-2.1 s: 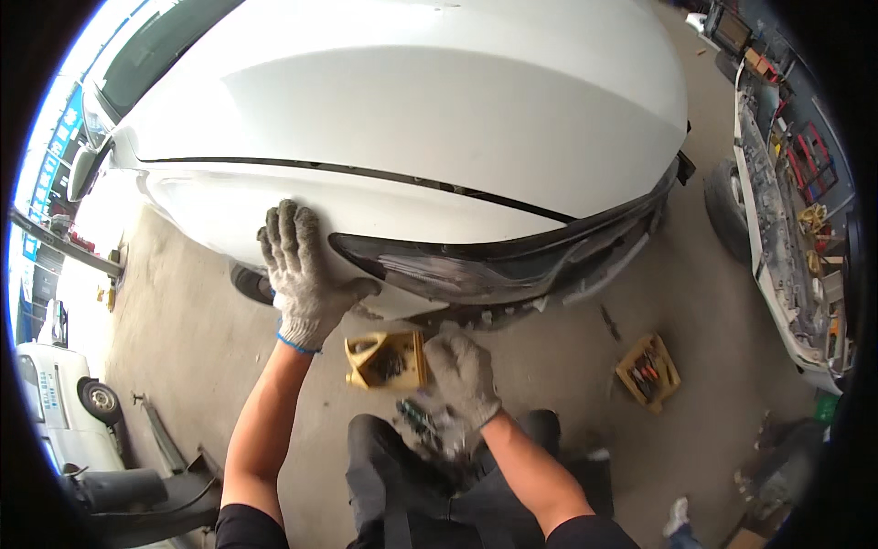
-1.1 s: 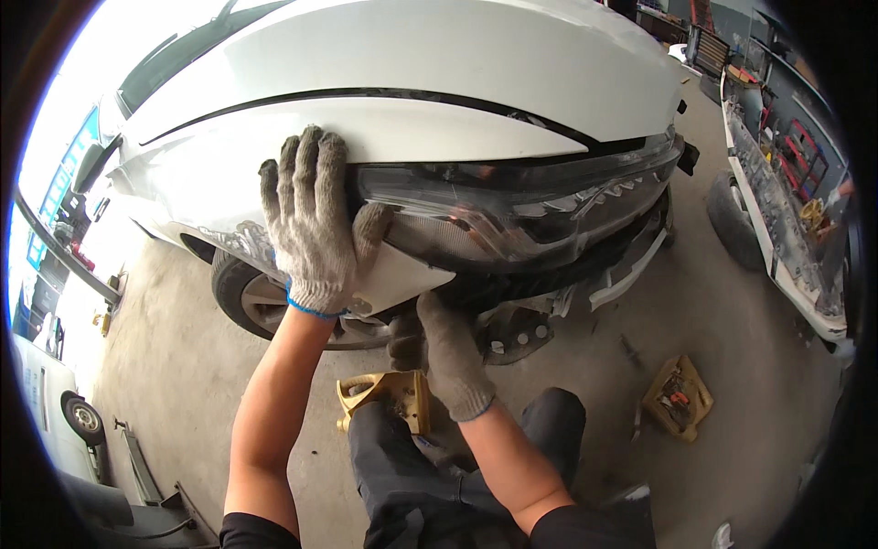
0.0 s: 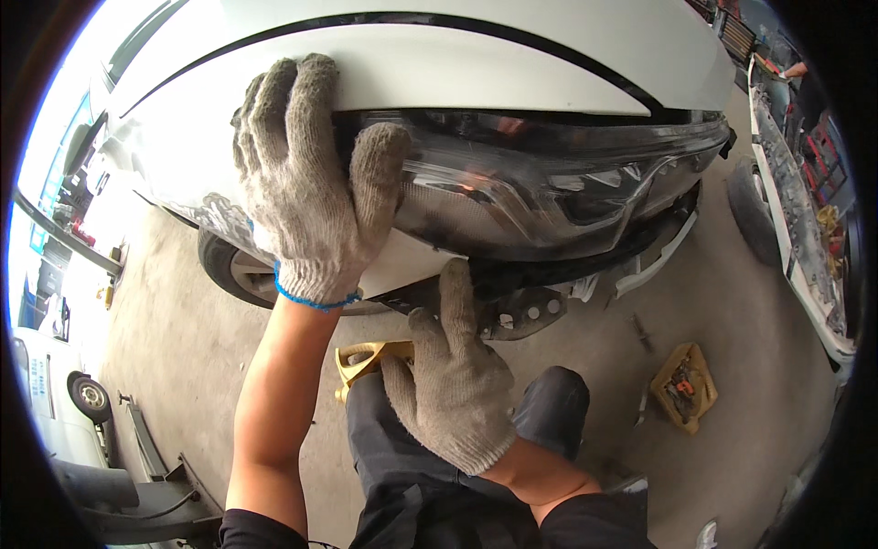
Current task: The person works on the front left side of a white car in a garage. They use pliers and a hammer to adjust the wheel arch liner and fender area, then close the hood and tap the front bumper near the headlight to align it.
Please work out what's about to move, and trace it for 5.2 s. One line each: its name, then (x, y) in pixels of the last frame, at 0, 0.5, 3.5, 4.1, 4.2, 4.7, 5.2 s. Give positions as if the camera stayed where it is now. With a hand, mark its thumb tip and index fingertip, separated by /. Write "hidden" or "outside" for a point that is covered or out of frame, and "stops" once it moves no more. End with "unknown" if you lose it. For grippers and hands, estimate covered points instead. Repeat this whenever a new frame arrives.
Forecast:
metal body hammer: hidden hidden hidden hidden (486, 527) (550, 452) (582, 376)
left hand: (401, 133)/(324, 68) (406, 223)/(321, 108) (343, 207)/(319, 141) (379, 371)/(362, 334) (378, 365)/(360, 328) (412, 156)/(385, 74) (390, 235)/(299, 131)
right hand: (389, 363)/(423, 316) (391, 369)/(427, 320) (507, 494)/(513, 487) (467, 531)/(469, 532) (479, 535)/(480, 538) (547, 465)/(557, 466) (548, 408)/(534, 415)

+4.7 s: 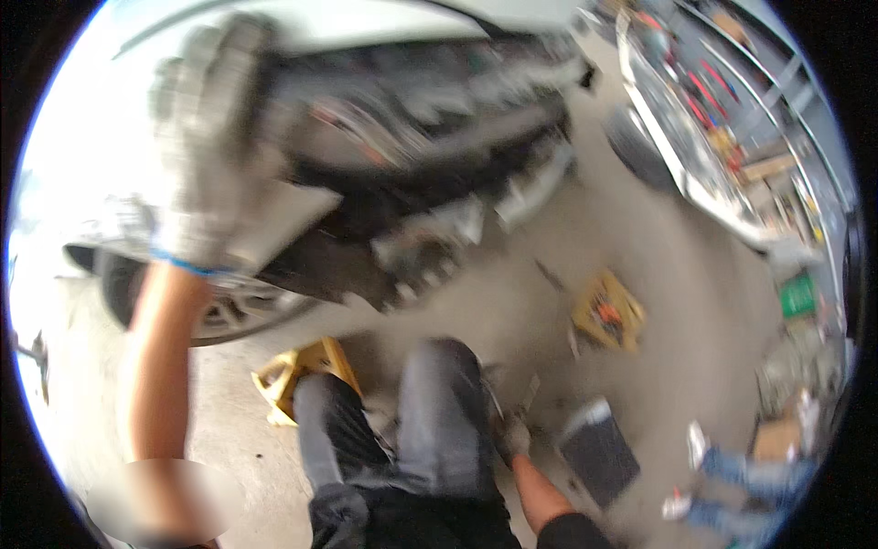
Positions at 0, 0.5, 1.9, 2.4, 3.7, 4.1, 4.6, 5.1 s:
metal body hammer: (497, 409) (496, 307) (323, 276) (315, 287) (316, 294) (307, 300) (318, 345) (324, 294)
left hand: (284, 106)/(263, 35) (272, 193)/(187, 102) (308, 201)/(205, 148) (307, 204)/(196, 146) (315, 211)/(195, 144) stops
right hand: (499, 422)/(509, 420) (473, 347)/(463, 361) (334, 327)/(331, 330) (326, 336)/(325, 339) (284, 362)/(285, 338) (279, 362)/(277, 336) (275, 379)/(268, 354) (278, 360)/(281, 351)

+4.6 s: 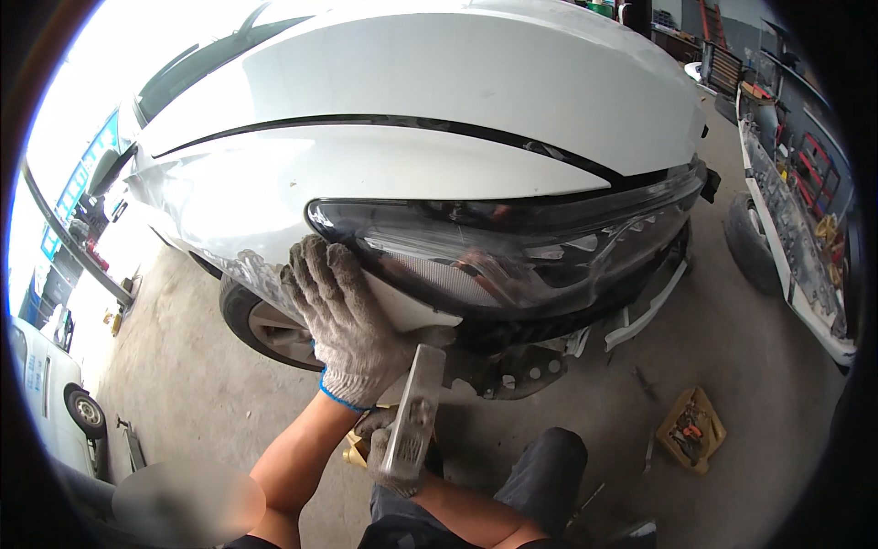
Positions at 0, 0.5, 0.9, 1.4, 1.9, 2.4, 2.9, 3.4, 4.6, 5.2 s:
metal body hammer: (410, 417) (428, 380) (430, 375) (424, 377) (439, 378) (441, 377) (430, 405) (502, 433) (488, 437) (501, 438)
left hand: (434, 320)/(334, 246) (434, 321)/(335, 246) (437, 319)/(334, 242) (437, 319)/(334, 245) (433, 325)/(333, 248) (434, 321)/(335, 243) (442, 324)/(340, 242) (440, 299)/(356, 258) (385, 198)/(328, 143) (478, 327)/(413, 285)
right hand: (362, 433)/(363, 413) (370, 421)/(376, 415) (367, 419)/(374, 415) (362, 421)/(375, 416) (377, 420)/(384, 414) (383, 417)/(390, 402) (380, 446)/(388, 429) (467, 463)/(460, 473) (477, 459)/(465, 478) (487, 457)/(475, 475)

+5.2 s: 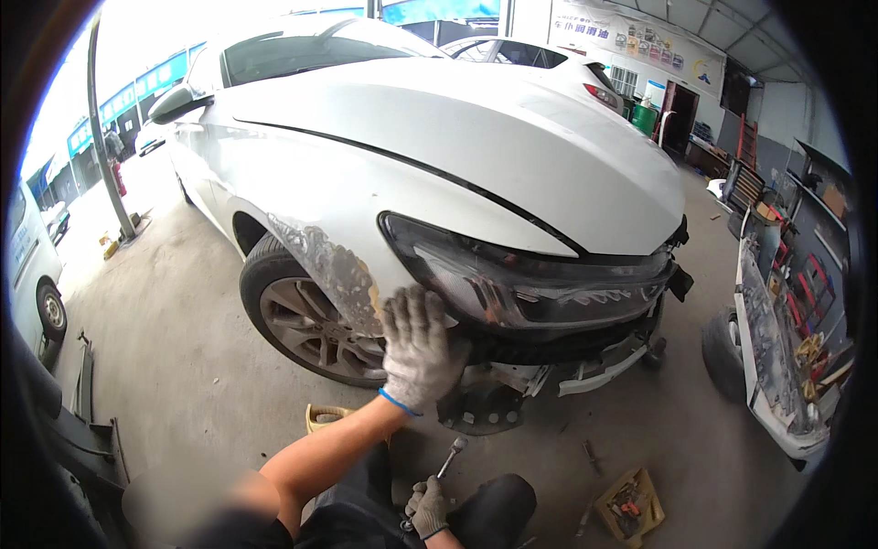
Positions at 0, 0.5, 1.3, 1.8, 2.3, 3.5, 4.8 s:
metal body hammer: (449, 461) (455, 460) (413, 444) hidden hidden (438, 453) (436, 465)
left hand: (462, 341)/(426, 291) (430, 354)/(416, 296) (442, 309)/(387, 237) (460, 371)/(451, 319) (391, 157)/(355, 124) (375, 115)/(358, 88) (357, 274)/(333, 222)
right hand: (432, 476)/(417, 488) (435, 473)/(421, 485) (400, 465)/(397, 477) (432, 484)/(432, 486) (434, 481)/(432, 482) (384, 434)/(395, 443) (436, 490)/(460, 479)

